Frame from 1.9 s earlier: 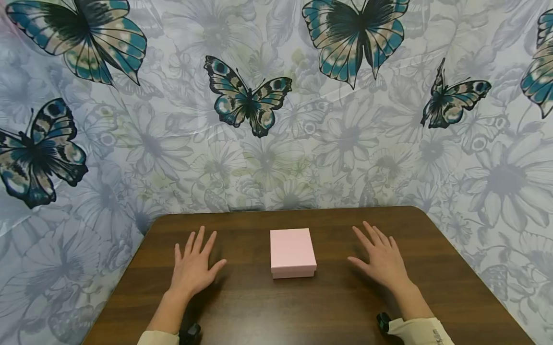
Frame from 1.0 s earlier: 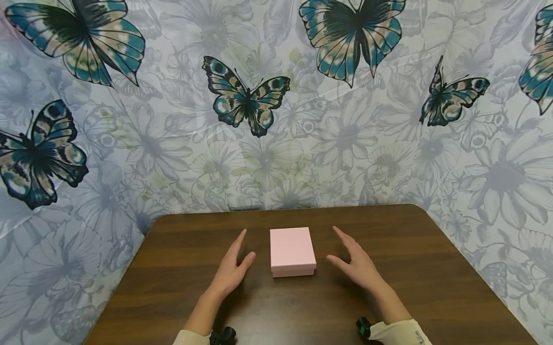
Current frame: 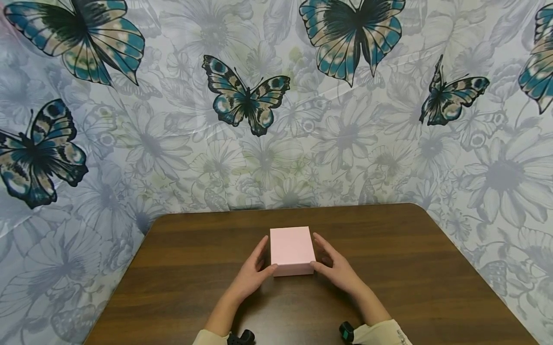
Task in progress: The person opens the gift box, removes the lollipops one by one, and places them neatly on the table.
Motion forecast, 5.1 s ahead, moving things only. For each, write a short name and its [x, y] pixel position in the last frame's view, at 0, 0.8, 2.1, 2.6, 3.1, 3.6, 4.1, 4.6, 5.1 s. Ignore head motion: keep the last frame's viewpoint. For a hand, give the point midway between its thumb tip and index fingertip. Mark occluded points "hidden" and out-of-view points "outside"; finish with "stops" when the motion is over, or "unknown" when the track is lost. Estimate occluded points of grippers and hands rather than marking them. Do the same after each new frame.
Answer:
pink gift box lid: [292, 247] [292, 247] [293, 244] [293, 241] [294, 239] [294, 237] stops
left hand: [271, 252] [277, 254] [277, 251] [277, 248] [277, 247] [277, 244] [273, 240] [269, 238] [267, 230]

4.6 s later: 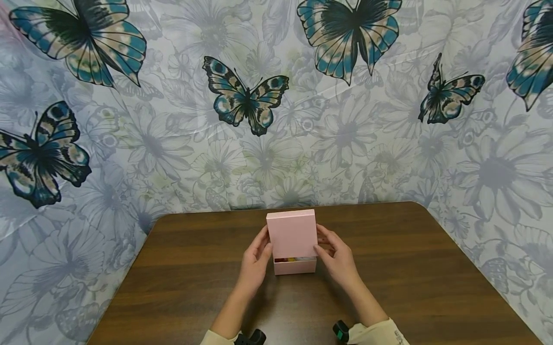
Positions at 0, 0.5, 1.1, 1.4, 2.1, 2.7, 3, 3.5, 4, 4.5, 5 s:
pink gift box lid: [292, 234] [291, 233] [289, 232] [284, 234] [268, 240] [254, 245] [247, 247] [239, 253] [239, 254] [238, 257] [235, 258]
left hand: [270, 236] [267, 228] [269, 227] [263, 229] [245, 236] [231, 244] [226, 252] [216, 254] [217, 258] stops
right hand: [315, 238] [314, 237] [311, 231] [304, 234] [289, 238] [272, 246] [264, 250] [254, 259] [253, 260] [252, 262] [249, 264]

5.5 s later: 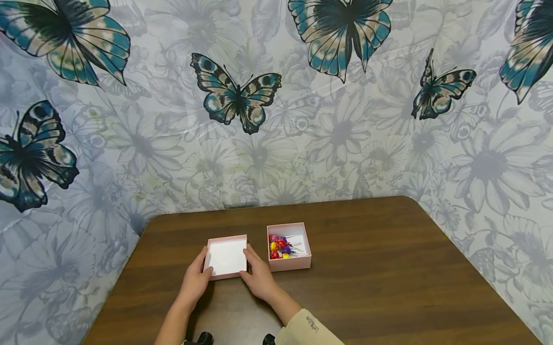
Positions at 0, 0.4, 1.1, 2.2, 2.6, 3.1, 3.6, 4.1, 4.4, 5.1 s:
left hand: [206, 259] [205, 259] [200, 245] [251, 234] [264, 237] [268, 239] stops
right hand: [240, 263] [240, 262] [239, 259] [289, 235] [299, 230] [298, 231] [288, 233] [281, 238] [280, 241] [277, 242]

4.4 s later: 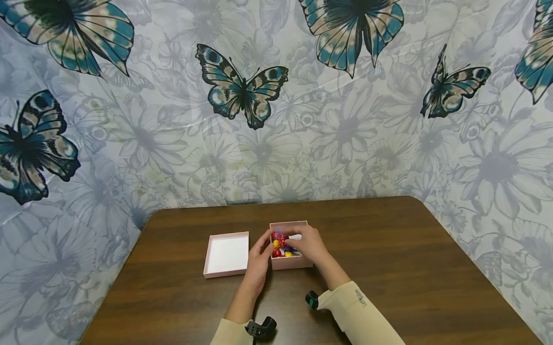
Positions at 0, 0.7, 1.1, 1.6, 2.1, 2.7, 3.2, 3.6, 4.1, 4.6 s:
red lollipop: [283, 242] [285, 241] [286, 240] [285, 239] [286, 236] [294, 225] [309, 219] [326, 216] [334, 220] [335, 222]
right hand: [282, 239] [279, 240] [280, 245] [280, 244] [280, 238] [291, 226] [308, 217] [326, 215] [335, 216] [335, 219]

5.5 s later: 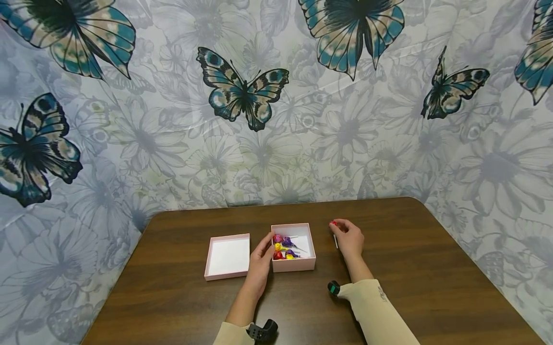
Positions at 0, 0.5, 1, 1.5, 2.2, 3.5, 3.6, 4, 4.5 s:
right hand: [333, 224] [332, 225] [330, 226] [332, 226] [337, 223] [299, 231] [297, 234] [289, 247] [284, 260]

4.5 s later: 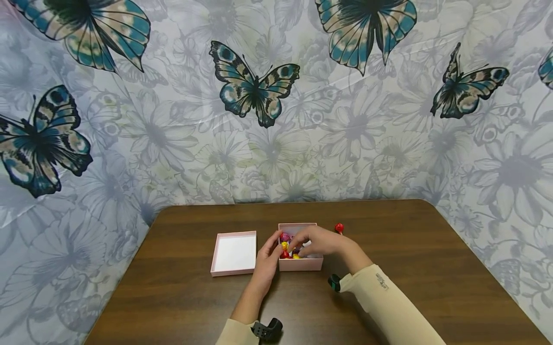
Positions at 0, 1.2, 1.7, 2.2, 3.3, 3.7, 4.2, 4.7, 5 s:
yellow lollipop: [296, 257] [297, 257] [296, 256] [295, 252] [300, 232] [309, 227] [324, 223] [337, 218] [344, 217]
right hand: [293, 256] [296, 260] [294, 261] [292, 254] [299, 230] [308, 224] [324, 219] [338, 215] [346, 213]

